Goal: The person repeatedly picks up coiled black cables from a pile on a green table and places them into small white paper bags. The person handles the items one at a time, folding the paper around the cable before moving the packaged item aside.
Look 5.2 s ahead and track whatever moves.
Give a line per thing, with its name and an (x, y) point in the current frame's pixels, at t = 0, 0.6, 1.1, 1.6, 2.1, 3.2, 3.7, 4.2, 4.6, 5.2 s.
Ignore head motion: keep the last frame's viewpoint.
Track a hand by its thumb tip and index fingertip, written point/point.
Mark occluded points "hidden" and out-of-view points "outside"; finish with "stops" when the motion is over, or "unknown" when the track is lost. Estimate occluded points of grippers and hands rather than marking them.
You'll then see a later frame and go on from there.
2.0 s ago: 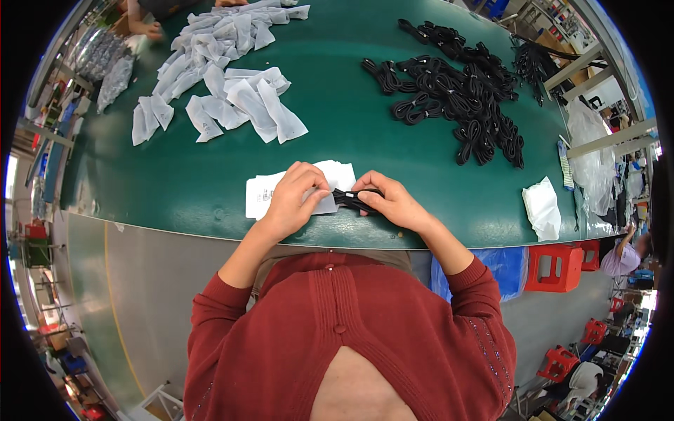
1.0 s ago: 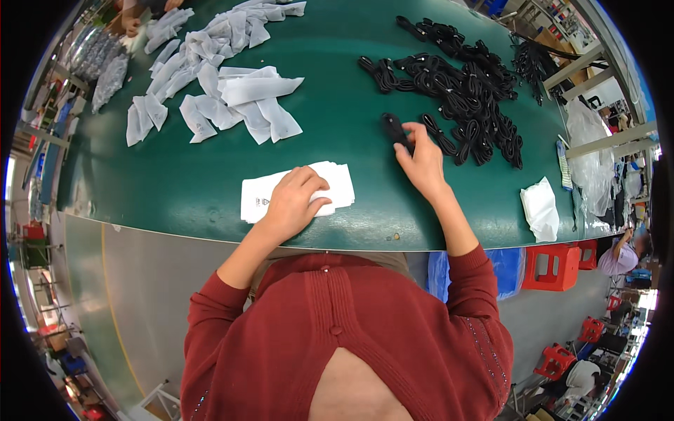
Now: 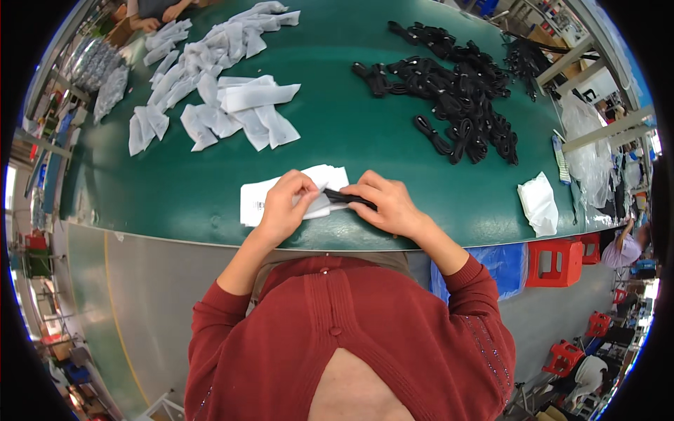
small white bag: (295, 198) (278, 127) (232, 107) hidden hidden hidden hidden hidden hidden hidden
coiled black cable: (432, 135) (432, 135) (384, 151) (347, 181) (343, 204) hidden hidden hidden hidden hidden
small white bag: hidden (298, 195) (295, 196) (293, 196) (292, 204) (235, 103) (228, 122) hidden hidden hidden
coiled black cable: hidden hidden (458, 144) (458, 144) (458, 144) (461, 137) (415, 159) (349, 177) (330, 195) (331, 189)
left hand: (314, 194)/(310, 192) (251, 112)/(257, 109) (321, 205)/(318, 196) (313, 191)/(309, 189) (314, 195)/(311, 192) (207, 72)/(212, 72) (317, 201)/(314, 188) (311, 189)/(307, 185) (308, 189)/(305, 186) (316, 188)/(309, 184)
right hand: (354, 206)/(347, 191) (382, 140)/(386, 120) (395, 161)/(391, 145) (354, 194)/(349, 169) (351, 205)/(342, 187) (451, 150)/(464, 141) (417, 171)/(421, 147) (360, 190)/(354, 157) (352, 203)/(327, 186) (334, 197)/(326, 176)

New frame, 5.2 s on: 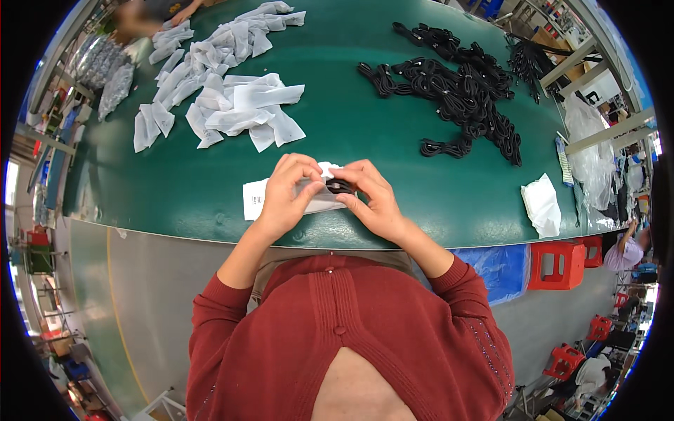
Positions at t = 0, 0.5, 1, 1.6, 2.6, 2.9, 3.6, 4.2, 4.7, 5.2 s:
small white bag: (295, 197) (227, 126) (229, 153) stops
coiled black cable: (445, 147) (441, 158) (359, 182) (359, 215) hidden hidden hidden hidden hidden hidden
small white bag: hidden (306, 192) (299, 193) (296, 194) (267, 115) (244, 93) (244, 93) (244, 93) (244, 93) hidden
coiled black cable: hidden hidden (464, 138) (464, 138) (460, 148) (434, 149) (353, 183) (350, 191) (345, 194) hidden
small white bag: hidden hidden hidden hidden (304, 193) (304, 193) (298, 194) (296, 194) (294, 198) (245, 112)
left hand: (321, 186)/(315, 182) (278, 145)/(276, 135) (316, 190)/(315, 188) (329, 207)/(328, 204) (225, 86)/(234, 86) (296, 161)/(290, 144) (319, 189)/(314, 185) (314, 186)/(310, 185) (323, 191)/(319, 187) (209, 91)/(207, 86)
right hand: (339, 195)/(332, 174) (448, 160)/(449, 146) (367, 196)/(369, 182) (352, 205)/(345, 218) (447, 147)/(459, 140) (442, 164)/(447, 146) (359, 194)/(358, 174) (358, 202)/(354, 183) (344, 193)/(341, 182) (455, 127)/(466, 113)

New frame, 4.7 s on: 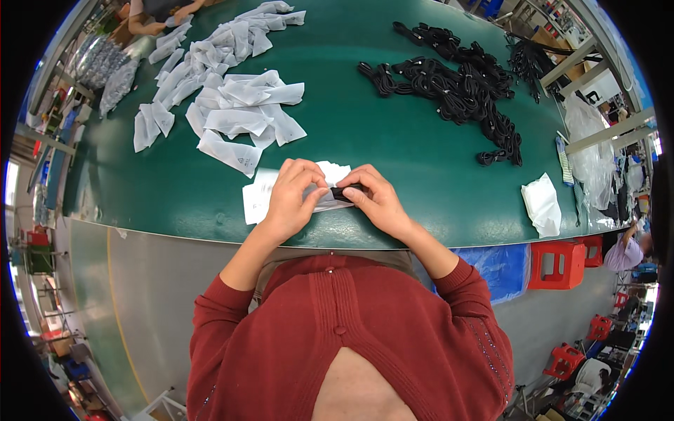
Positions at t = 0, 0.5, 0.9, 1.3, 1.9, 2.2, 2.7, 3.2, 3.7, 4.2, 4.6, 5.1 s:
small white bag: (295, 197) (246, 111) (234, 127) (234, 127) (234, 127) hidden hidden hidden hidden hidden hidden hidden
coiled black cable: (494, 157) (494, 157) (481, 159) (370, 179) (348, 190) (299, 125) (274, 69) hidden hidden hidden hidden hidden
small white bag: hidden (298, 192) (299, 192) (300, 192) (298, 196) (293, 146) (274, 109) (259, 92) hidden hidden hidden hidden
pile of white bagged cables: (220, 79) (220, 79) (220, 79) (220, 79) (220, 79) (220, 79) (220, 79) (220, 79) (220, 83) (220, 69) (211, 57) (199, 51)
coiled black cable: hidden hidden (373, 75) (373, 75) (373, 75) (373, 75) (361, 106) (390, 144) (392, 140) (392, 139) (396, 138) (398, 136)
coiled black cable: hidden hidden (387, 78) (387, 78) (387, 78) (387, 78) (376, 101) (404, 141) (406, 138) (404, 135) (408, 130) (406, 126)
left hand: (323, 190)/(320, 186) (209, 90)/(207, 85) (323, 192)/(320, 183) (317, 188)/(313, 187) (323, 188)/(319, 185) (275, 130)/(276, 134) (263, 80)/(274, 75) (241, 55)/(250, 54) (275, 139)/(268, 103) (263, 103)/(270, 85) (243, 79)/(246, 65) (232, 75)/(227, 56)
right hand: (345, 192)/(341, 181) (456, 126)/(467, 113) (469, 167)/(479, 160) (385, 195)/(379, 175) (349, 190)/(344, 178) (349, 120)/(347, 100) (372, 123)/(367, 101) (400, 157)/(407, 132) (403, 151)/(411, 131) (405, 152)/(411, 132) stops

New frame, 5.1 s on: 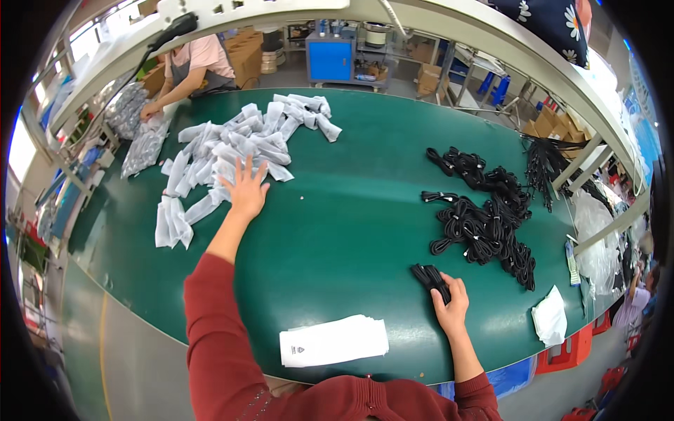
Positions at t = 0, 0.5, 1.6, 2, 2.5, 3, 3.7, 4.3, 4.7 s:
coiled black cable: (425, 280) (423, 281) (408, 297) (386, 332) (381, 349) (368, 353) hidden hidden hidden
coiled black cable: (437, 279) (435, 280) (437, 308) (437, 308) (437, 308) (437, 308) (437, 308) (407, 328) (392, 352)
small white bag: (334, 341) (334, 341) (332, 335) (330, 333) (329, 341) (328, 341) (331, 291) (283, 234) (283, 234)
left hand: (263, 186)/(259, 164) (206, 209)/(185, 193) (356, 335)/(356, 330) (347, 328)/(345, 326) (356, 343)/(356, 343) (351, 337)/(349, 337) (305, 277)/(314, 273) (358, 335)/(355, 332) (354, 331)/(351, 329)
right hand: (434, 291)/(443, 275) (433, 290)/(441, 275) (413, 301)/(413, 290) (392, 333)/(393, 322) (387, 327)/(382, 340) (373, 352)/(380, 344) (405, 304)/(414, 292) (409, 321)/(410, 311) (401, 345)/(398, 337)

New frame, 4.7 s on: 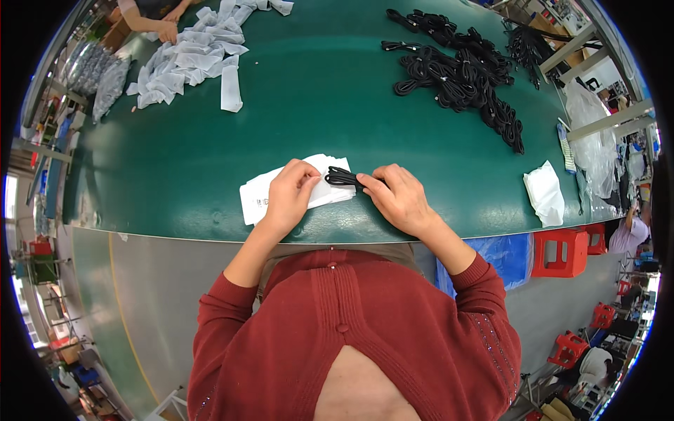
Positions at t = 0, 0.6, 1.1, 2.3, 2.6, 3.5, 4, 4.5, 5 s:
small white bag: (297, 188) (295, 189) (294, 185) (230, 93) (250, 78) stops
pile of coiled black cables: (458, 71) (458, 71) (458, 71) (458, 71) (456, 77) (430, 96) (410, 122) (406, 119) (424, 118)
coiled black cable: hidden hidden hidden hidden hidden (482, 39) (482, 39) (443, 35) (444, 34)
coiled black cable: hidden hidden hidden hidden hidden (450, 29) (450, 29) (407, 36) hidden
left hand: (318, 179)/(315, 177) (314, 180)/(310, 179) (314, 169)/(311, 167) (212, 58)/(218, 63) (280, 21)/(268, 13) (416, 48)/(414, 37) (391, 93)/(388, 72) (394, 91)/(393, 70) (340, 104)/(343, 84)
right hand: (371, 190)/(364, 176) (363, 196)/(355, 184) (341, 189)/(333, 171) (456, 79)/(457, 76) (495, 69)/(503, 67) (459, 49)/(457, 47) (448, 35)/(449, 34) (411, 41)/(412, 30) (437, 67)/(433, 61)

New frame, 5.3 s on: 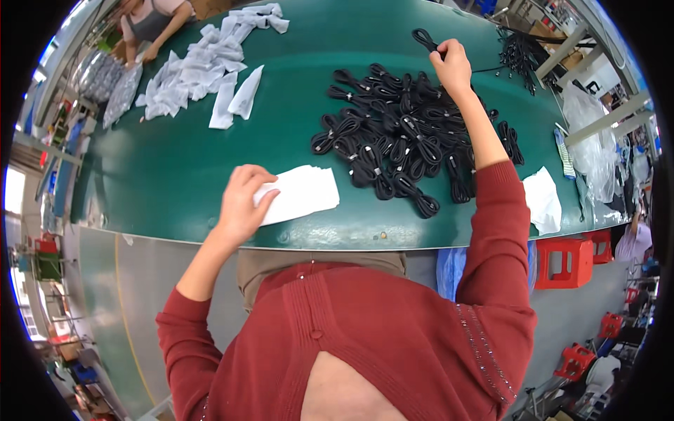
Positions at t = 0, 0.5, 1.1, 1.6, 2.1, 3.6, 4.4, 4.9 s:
coiled black cable: (429, 43) (351, 176) (319, 196) (317, 189) (306, 163) hidden hidden hidden
small white bag: (293, 195) (288, 195) (284, 197) (264, 185) (271, 170) (215, 124) stops
coiled black cable: hidden hidden hidden hidden hidden (317, 187) (299, 170) hidden
small white bag: hidden hidden hidden (280, 206) (280, 206) (276, 198) (272, 181) (246, 127)
left hand: (275, 193)/(272, 181) (309, 198)/(305, 188) (295, 187)/(293, 185) (295, 184)/(292, 181) (289, 160)/(286, 160) (293, 189)/(291, 186) (285, 163)/(281, 165) (278, 159)/(264, 127)
right hand: (434, 52)/(442, 47) (356, 191)/(358, 169) (341, 206)/(328, 192) (320, 197)/(312, 177) (308, 174)/(314, 151) (331, 194)/(331, 182) (310, 185)/(302, 161) (341, 141)/(341, 128)

